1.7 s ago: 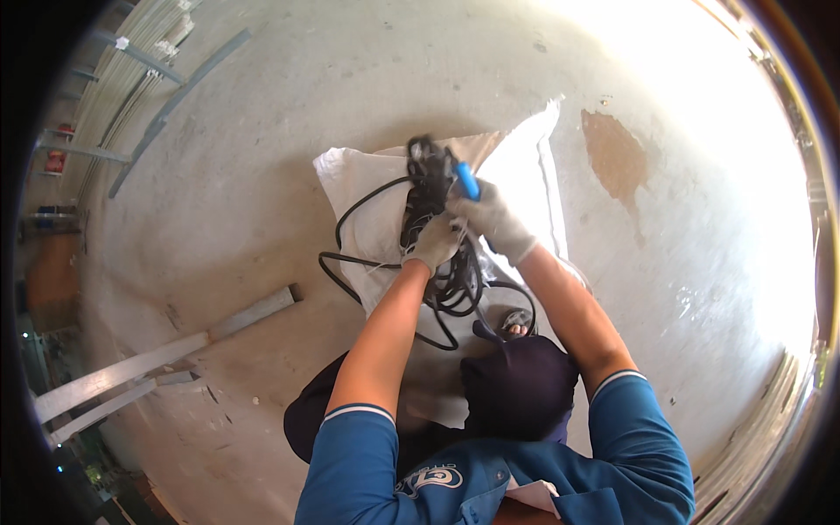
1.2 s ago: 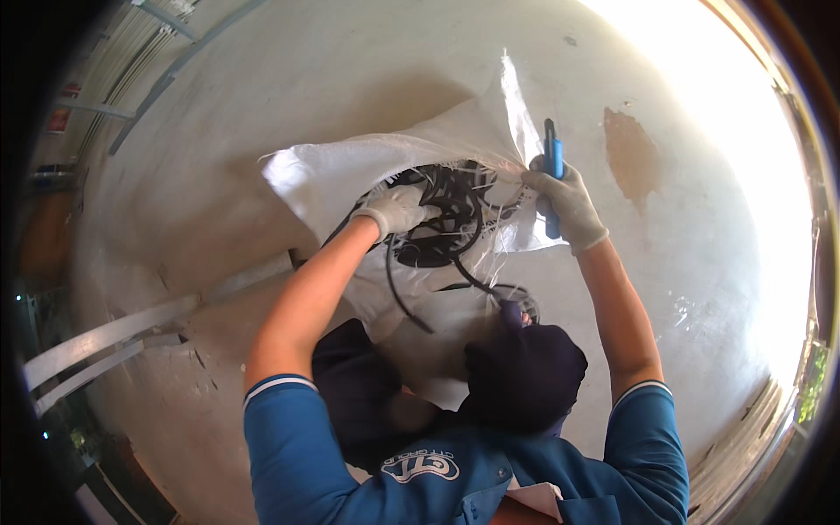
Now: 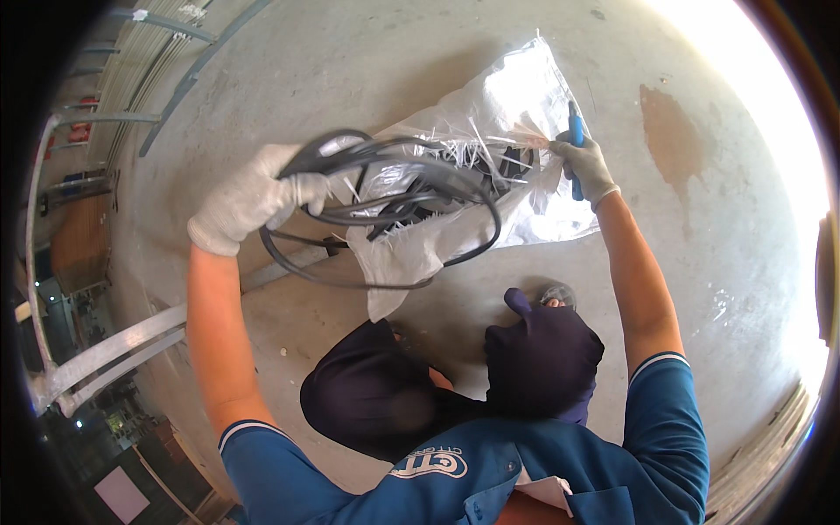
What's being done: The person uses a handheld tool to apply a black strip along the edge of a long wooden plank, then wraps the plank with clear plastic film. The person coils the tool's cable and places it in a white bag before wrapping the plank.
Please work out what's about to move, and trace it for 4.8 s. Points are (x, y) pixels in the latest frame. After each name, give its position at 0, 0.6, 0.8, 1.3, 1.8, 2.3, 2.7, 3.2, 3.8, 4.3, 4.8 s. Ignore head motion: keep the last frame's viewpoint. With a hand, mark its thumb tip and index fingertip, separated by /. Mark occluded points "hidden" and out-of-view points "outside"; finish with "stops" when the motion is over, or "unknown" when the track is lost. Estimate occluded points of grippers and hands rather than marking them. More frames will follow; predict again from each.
white woven sack: (492, 164) (528, 179) (528, 179) (504, 158) (497, 165) (488, 155) (548, 161) (516, 146) (481, 156) stops
bundle of black rubber strips: (381, 203) (338, 193) (334, 196) (336, 195) (312, 173) (478, 185) (490, 197) (477, 197) (461, 198) (442, 237) (447, 232)
blue utility knife: (576, 144) (405, 234) (366, 163) (497, 203) (535, 204) (554, 220) (585, 219) (591, 262) (578, 206) (451, 189) (734, 79)
left hand: (330, 165)/(325, 172) (308, 191)/(309, 191) (336, 246)/(331, 233) (254, 216)/(261, 186) (236, 161)/(241, 151) (529, 218)/(527, 203) (532, 220)/(536, 209) (475, 149)/(469, 145) (427, 261)/(431, 253) (401, 235)/(406, 213) (213, 304)/(221, 306)
right hand: (548, 141)/(555, 139) (373, 236)/(378, 248) (324, 147)/(318, 172) (503, 210)/(507, 197) (536, 215)/(535, 203) (533, 231)/(543, 218) (563, 221)/(566, 208) (583, 268)/(587, 249) (555, 214)/(558, 203) (447, 192)/(433, 152) unknown

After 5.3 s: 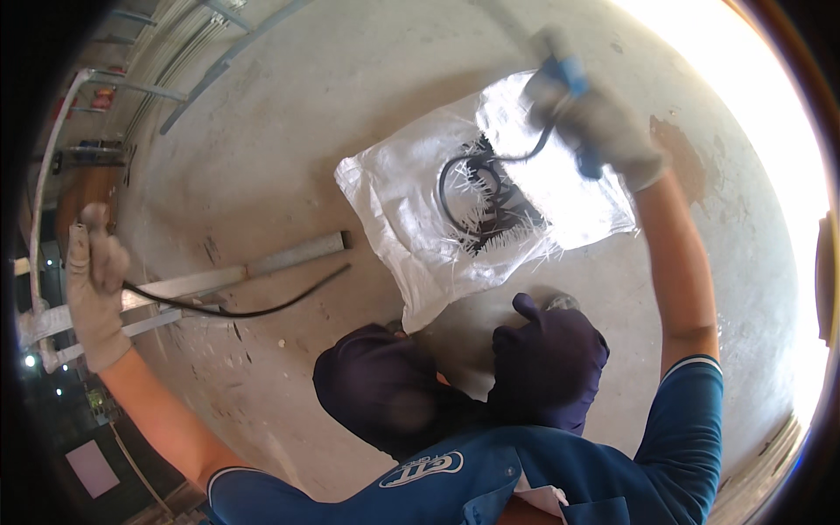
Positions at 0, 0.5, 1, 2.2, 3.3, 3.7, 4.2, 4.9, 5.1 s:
white woven sack: (472, 190) (497, 177) (465, 158) (474, 155) (457, 168) (478, 226) (493, 290) outside outside
bundle of black rubber strips: (488, 199) (480, 202) (490, 207) (485, 209) (479, 220) (467, 245) (412, 338) hidden hidden
blue utility knife: (574, 105) (533, 193) (569, 179) (541, 174) (537, 179) (494, 180) outside hidden hidden
left hand: (72, 227)/(102, 207) (419, 175)/(426, 171) (554, 205)/(552, 198) (452, 172)/(450, 168) (499, 193)/(502, 185) (444, 224)/(444, 220) (332, 345)/(342, 300) unknown
right hand: (538, 99)/(534, 107) (526, 195)/(537, 183) (546, 176)/(548, 175) (520, 181)/(526, 178) (504, 179)/(507, 179) (456, 188)/(469, 198) outside unknown

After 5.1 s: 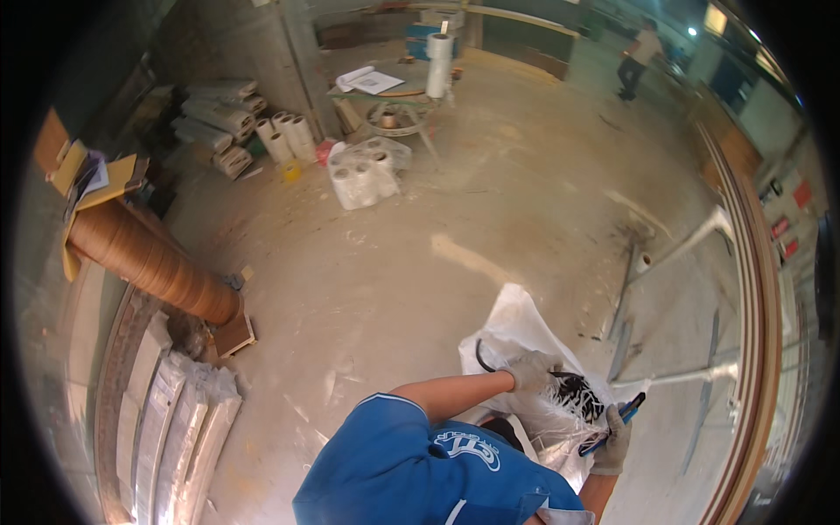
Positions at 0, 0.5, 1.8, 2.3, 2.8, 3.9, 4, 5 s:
white woven sack: (538, 374) (414, 332) (388, 170) stops
bundle of black rubber strips: (575, 396) (414, 329) (339, 189) (339, 189) (339, 189) hidden hidden hidden
blue utility knife: (619, 419) (409, 296) (376, 171) (377, 151) (483, 207) (521, 327) hidden hidden
left hand: (552, 381)/(556, 375) (384, 329)/(380, 330) (372, 198)/(380, 201) (367, 168)/(375, 176) (463, 224)/(461, 232) (528, 294)/(528, 298) (534, 291)/(534, 292) (653, 271)/(649, 273)
right hand: (611, 412)/(613, 409) (395, 286)/(404, 290) (375, 158)/(377, 164) (366, 156)/(377, 154) (464, 212)/(473, 213) (525, 320)/(515, 328) (516, 327)/(510, 332) (613, 306)/(607, 314)

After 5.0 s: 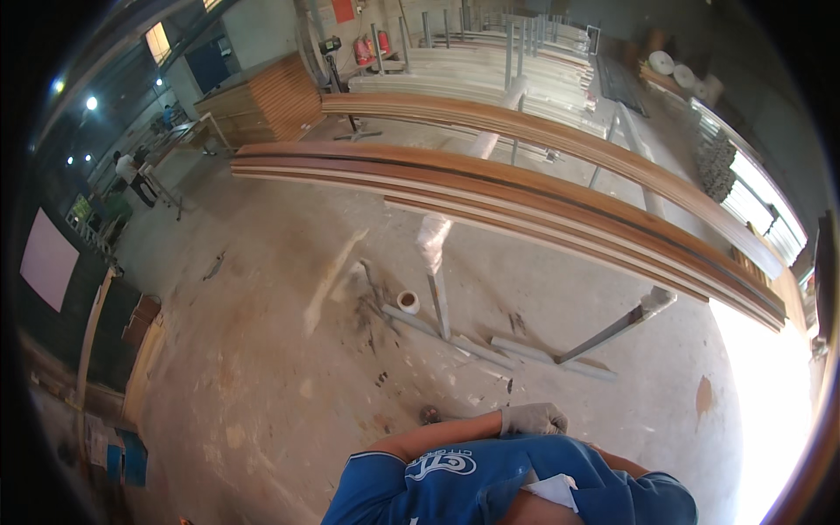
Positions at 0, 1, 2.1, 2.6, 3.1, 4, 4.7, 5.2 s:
roll of clear plastic film: (408, 303) (408, 303) (419, 302) (367, 318) (444, 327) (646, 313) (671, 213) (670, 246)
wood-grain plank with white underside: (525, 210) (525, 210) (525, 210) (525, 210) (525, 210) (525, 210) (525, 210) (515, 309)
wood-grain plank with black strip: (528, 188) (528, 188) (528, 188) (528, 188) (528, 188) (528, 188) (518, 239) (530, 193)
left hand: (562, 442)/(558, 443) (430, 349)/(432, 347) (400, 388)/(396, 396) (373, 357)/(377, 358) (403, 326)/(436, 317) (588, 290)/(594, 274) (492, 200)/(491, 191) (473, 211)/(482, 201)
right hand: (553, 448)/(552, 443) (536, 365)/(535, 358) (419, 313)/(425, 308) (385, 316)/(389, 321) (448, 362)/(438, 340) (620, 233)/(622, 226) (625, 236)/(619, 226) (632, 263)/(634, 237)

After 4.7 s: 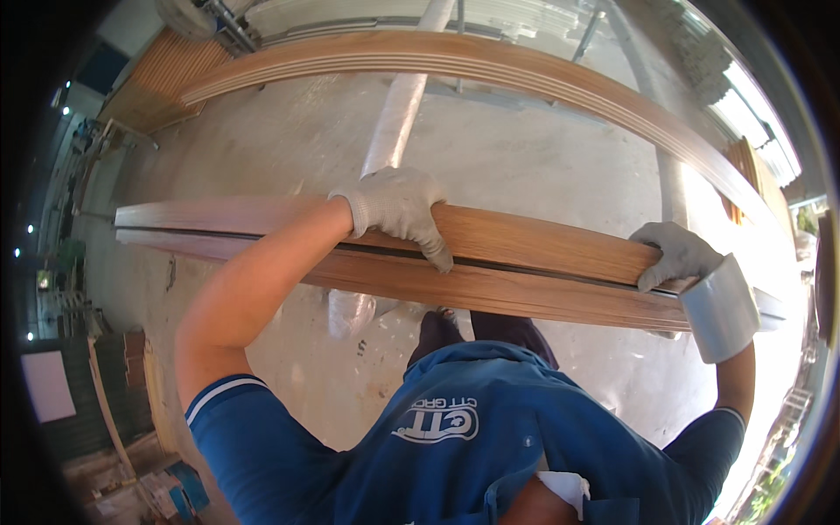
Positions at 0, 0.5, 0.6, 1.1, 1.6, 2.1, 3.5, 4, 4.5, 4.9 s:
roll of clear plastic film: (719, 310) (686, 443) (676, 462) (650, 451) (640, 427) (633, 437) (757, 331) (655, 131) (648, 133) (660, 149)
wood-grain plank with white underside: (479, 291) (498, 325) (499, 341) (469, 274) (378, 254) (578, 288) (523, 304) (363, 278) stops
wood-grain plank with black strip: (486, 245) (504, 263) (504, 263) hidden hidden hidden hidden hidden hidden hidden
long brown wood-grain plank: (472, 50) (472, 50) (472, 50) (472, 50) (472, 50) (472, 50) (472, 50) (470, 54) (444, 59) (451, 58)
left hand: (438, 270)/(435, 225) (406, 335)/(419, 310) (396, 355)/(411, 333) (411, 296)/(417, 283) (433, 303)/(431, 299) (431, 312)/(422, 238) (459, 276)/(451, 252) (461, 106)/(463, 56) (440, 82)/(458, 50) (430, 85)/(448, 54)
right hand: (645, 294)/(635, 248) (644, 352)/(659, 335) (649, 364)/(664, 354) (651, 324)/(667, 322) (634, 319)/(648, 322) (602, 322)/(603, 299) (630, 329)/(646, 261) (587, 118)/(563, 55) (580, 110)/(562, 61) (590, 121)/(571, 65)

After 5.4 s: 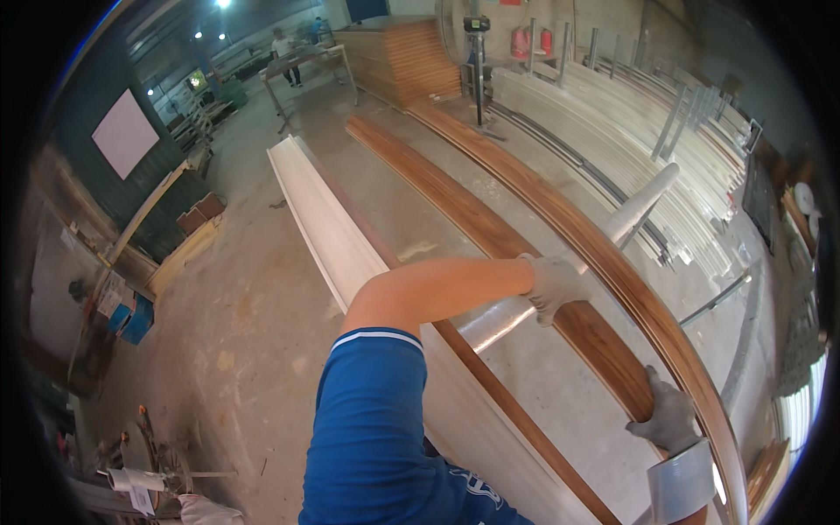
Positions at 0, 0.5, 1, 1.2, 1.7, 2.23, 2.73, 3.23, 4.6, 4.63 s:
roll of clear plastic film: (682, 483) (652, 500) (676, 516) hidden hidden hidden outside outside (704, 425) (703, 422)
long brown wood-grain plank: (558, 299) (550, 324) (562, 335) (568, 324) (463, 396) (457, 393) (541, 517) (546, 520) (444, 416) (444, 416)
left hand: (542, 319)/(576, 300) (522, 333)/(560, 313) (537, 345)/(583, 330) (534, 338)/(585, 321) (415, 414)/(468, 406) (408, 396)/(450, 381) (381, 369)/(425, 345) (396, 398)/(439, 375) (575, 305)/(600, 271) (585, 299)/(609, 265)
right hand: (632, 432)/(656, 367) (603, 446)/(632, 385) (640, 494)/(671, 434) (653, 509)/(691, 444) outside outside/(576, 516) (536, 524)/(544, 499) (540, 524)/(544, 502) (673, 389)/(702, 326) (672, 387)/(701, 327)

